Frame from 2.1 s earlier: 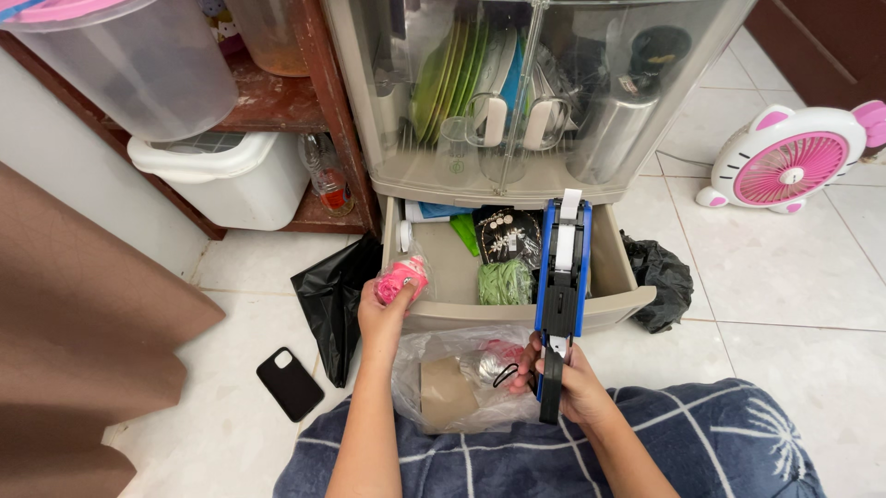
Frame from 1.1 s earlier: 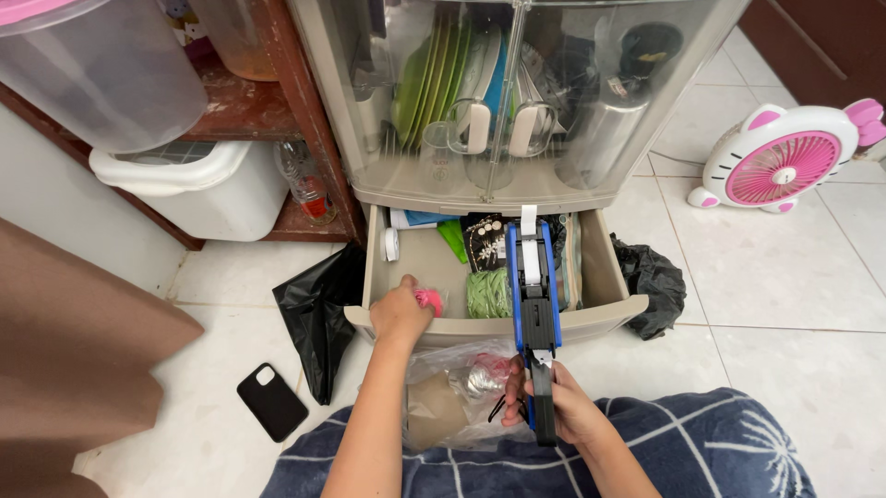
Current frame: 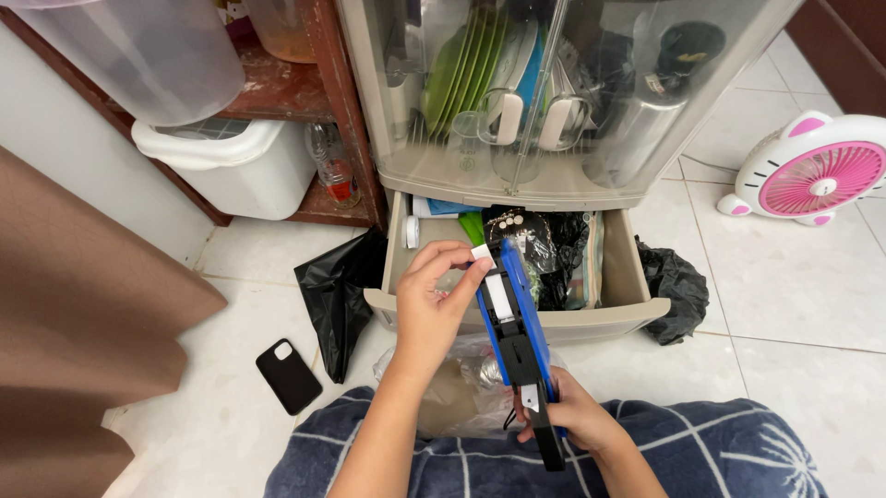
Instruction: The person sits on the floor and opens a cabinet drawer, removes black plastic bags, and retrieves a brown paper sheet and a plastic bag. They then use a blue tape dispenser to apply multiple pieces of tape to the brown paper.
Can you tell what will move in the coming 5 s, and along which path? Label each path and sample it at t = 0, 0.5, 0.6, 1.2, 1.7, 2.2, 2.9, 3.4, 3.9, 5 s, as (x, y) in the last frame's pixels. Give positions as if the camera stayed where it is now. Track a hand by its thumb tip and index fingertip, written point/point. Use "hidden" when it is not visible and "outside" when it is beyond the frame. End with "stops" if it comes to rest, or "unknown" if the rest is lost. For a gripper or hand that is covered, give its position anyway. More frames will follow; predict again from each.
blue label gun (tape dispenser): (514, 329) (519, 327) (516, 327) (523, 317) (560, 300) (603, 294) (577, 321) (558, 321) (545, 343) (523, 384)
small white sticker label: (482, 255) (472, 252) (471, 252) (439, 244) (379, 257) (484, 340) (486, 378) (487, 404) stops
left hand: (488, 262)/(478, 257) (472, 261)/(475, 256) (472, 260)/(472, 255) (437, 257)/(427, 244) (380, 265)/(370, 249) (477, 347)/(469, 336) (468, 370)/(471, 368) (488, 341)/(474, 373) (533, 368)/(518, 311) (404, 293)/(454, 284)
right hand: (526, 410)/(511, 387) (525, 413)/(513, 383) (526, 414)/(513, 385) (528, 403)/(516, 383) (551, 384)/(540, 368) (586, 379)/(574, 364) (571, 417)/(561, 395) (558, 410)/(552, 395) (533, 424)/(525, 401) (515, 442)/(518, 444)

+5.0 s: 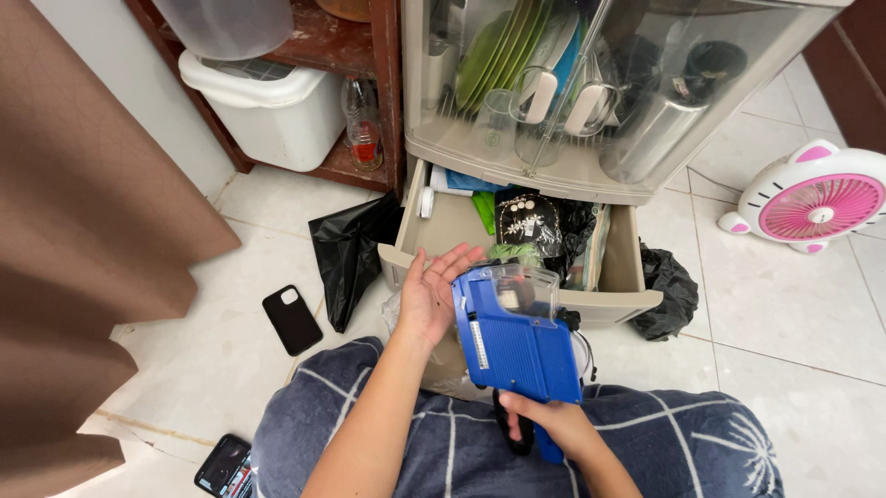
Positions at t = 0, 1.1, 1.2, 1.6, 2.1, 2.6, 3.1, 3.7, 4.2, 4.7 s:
blue label gun (tape dispenser): (521, 346) (547, 346) (548, 346) (580, 304) (615, 300) (617, 309) (637, 324) (533, 339) (541, 340) (527, 344)
left hand: (420, 249)/(467, 247) (465, 254)/(508, 249) (463, 254)/(508, 248) (503, 286)/(523, 314) (544, 384)/(542, 352) (544, 389)/(549, 355) (562, 352)/(557, 354) (464, 257)/(474, 250) (487, 277)/(486, 257) (487, 272)/(487, 258)
right hand: (507, 396)/(509, 400) (525, 447)/(515, 410) (519, 441)/(512, 408) (538, 375)/(536, 354) (555, 371)/(559, 339) (555, 379)/(557, 348) (586, 398)/(569, 374) (559, 411)/(539, 416) (567, 419)/(547, 426) (565, 423)/(544, 433)

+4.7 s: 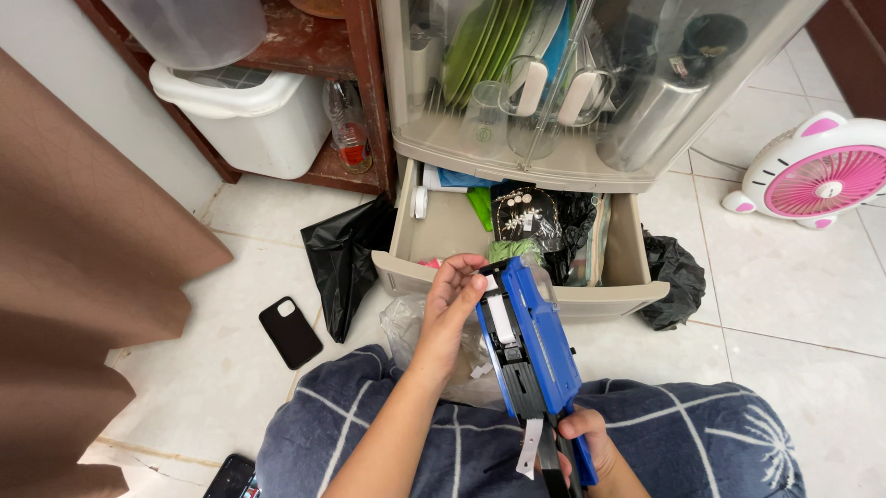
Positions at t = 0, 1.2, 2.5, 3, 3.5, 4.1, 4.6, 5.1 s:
blue label gun (tape dispenser): (527, 346) (610, 309) (623, 311) (633, 313) (627, 316) (623, 356) stops
clear plastic bag with contents: (453, 353) (453, 353) (453, 353) (453, 353) (502, 372) (501, 385) (496, 370) (513, 378)
small white sticker label: (489, 282) (449, 358) hidden (450, 361) (452, 363) (456, 366) (456, 366) hidden
left hand: (481, 279)/(482, 262) (446, 350)/(484, 309) (462, 355)/(463, 351) (447, 347)/(439, 338) (442, 347)/(440, 340) (425, 332)/(424, 335) (446, 338)/(434, 324) (452, 339)/(453, 325)
right hand: (570, 426)/(549, 438) (595, 400)/(581, 386) (604, 392)/(587, 385) (611, 392)/(595, 386) (601, 393)/(588, 386) (610, 427)/(603, 418) (613, 433)/(608, 424) (610, 428)/(605, 425)

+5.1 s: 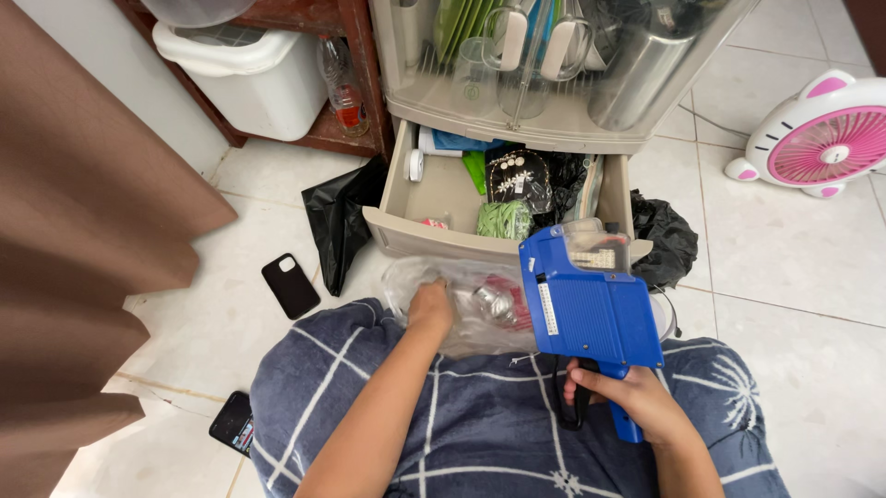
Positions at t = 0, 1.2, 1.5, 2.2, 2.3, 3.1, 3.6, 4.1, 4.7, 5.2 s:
blue label gun (tape dispenser): (591, 308) (596, 309) (593, 309) (592, 308) (593, 308) (587, 308) (542, 329) (504, 324) (501, 320) (515, 318)
folded brown paper: (457, 321) (488, 322) (485, 319) (474, 325) (477, 324) (497, 301) (472, 301) (444, 296) (440, 295) (451, 306)
clear plastic bag with contents: (468, 306) (496, 319) (487, 311) (487, 316) (488, 316) (482, 311) (464, 334) stops
small white sticker label: hidden (481, 325) (474, 332) (470, 333) (471, 331) (476, 311) (471, 301) hidden hidden hidden
left hand: (440, 294)/(443, 282) (474, 301)/(467, 282) (453, 300)/(454, 290) (470, 304)/(457, 293) (475, 304)/(457, 295) (470, 278)/(462, 263) (447, 261)/(460, 260) (424, 249)/(461, 253) (429, 249)/(461, 254) (442, 261)/(460, 262)
right hand: (576, 370)/(572, 368) (582, 377)/(572, 375) (580, 379)/(570, 377) (580, 377)/(571, 375) (580, 377)/(571, 375) (575, 374)/(566, 373) (546, 390)/(548, 387) (501, 377)/(504, 382) (500, 375)/(510, 388) (525, 376)/(529, 375)

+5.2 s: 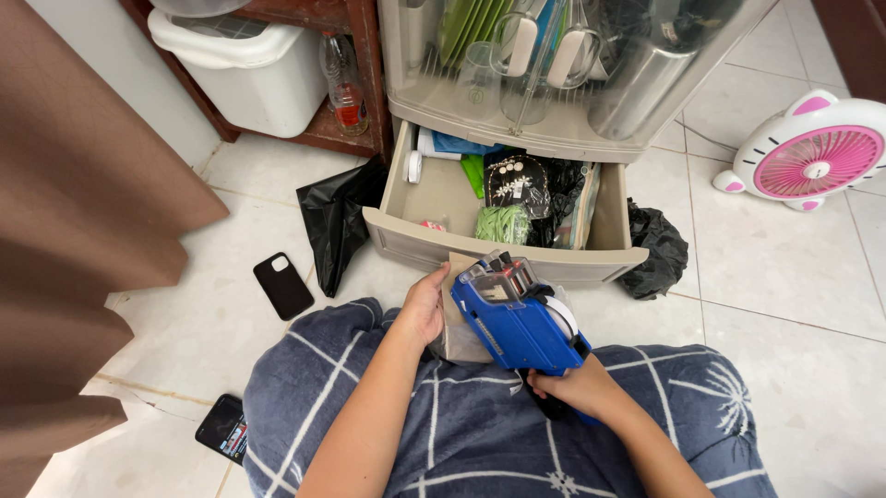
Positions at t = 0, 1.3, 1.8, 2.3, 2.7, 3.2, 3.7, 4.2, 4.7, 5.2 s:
blue label gun (tape dispenser): (519, 322) (525, 324) (531, 322) (534, 349) (575, 323) (560, 332) (562, 324) (516, 327) (512, 323) (526, 371)
folded brown paper: (461, 310) (458, 310) (465, 303) (466, 285) (471, 280) (467, 282) (460, 304) (446, 298) (439, 296) (451, 252)
small white sticker label: hidden hidden hidden (465, 257) (462, 264) (455, 267) (436, 275) (435, 265) (428, 263) (387, 244)
left hand: (445, 264)/(461, 266) (448, 264)/(461, 267) (455, 263)/(468, 274) (431, 247)/(447, 248) (438, 253)/(429, 234) (452, 257)/(429, 235) (438, 284)/(443, 285) (424, 272)/(442, 270) (418, 272)/(437, 269) (378, 258)/(403, 249)
right hand: (529, 380)/(533, 379) (524, 378)/(528, 382) (518, 382)/(516, 396) (535, 405)/(532, 407) (572, 378)/(563, 389) (572, 383)/(564, 397) (551, 383)/(546, 388) (514, 379)/(517, 382) (524, 371)/(526, 353) (551, 417)/(560, 406)

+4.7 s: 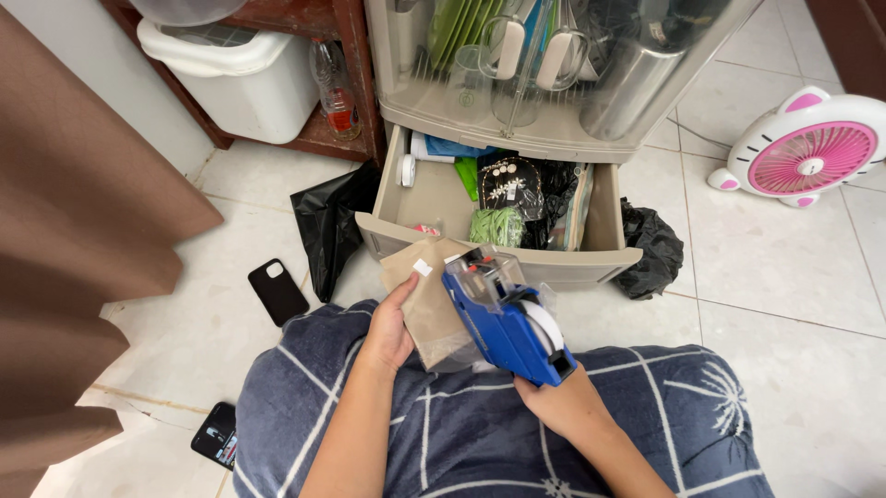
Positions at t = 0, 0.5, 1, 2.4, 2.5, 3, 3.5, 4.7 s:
blue label gun (tape dispenser): (507, 325) (522, 374) (574, 351) (605, 354) (609, 345) (541, 350) (540, 348) (612, 258)
folded brown paper: (433, 300) (443, 257) (434, 268) (478, 297) (470, 313) (478, 307) stops
small white sticker label: (422, 267) (380, 249) (407, 256) (459, 274) stops
left hand: (411, 276)/(431, 272) (371, 263)/(396, 253) (399, 267)/(410, 257) (448, 286)/(453, 272) (447, 286)/(424, 252) (453, 288)/(464, 286) (452, 289)/(454, 290) (473, 294)/(487, 282)
right hand: (519, 374)/(521, 356) (547, 419)/(556, 408) (588, 410)/(595, 432) (557, 407)/(558, 386) (559, 406)/(557, 391) (554, 387)/(571, 375) (557, 382)/(572, 367) (523, 306)/(540, 293)

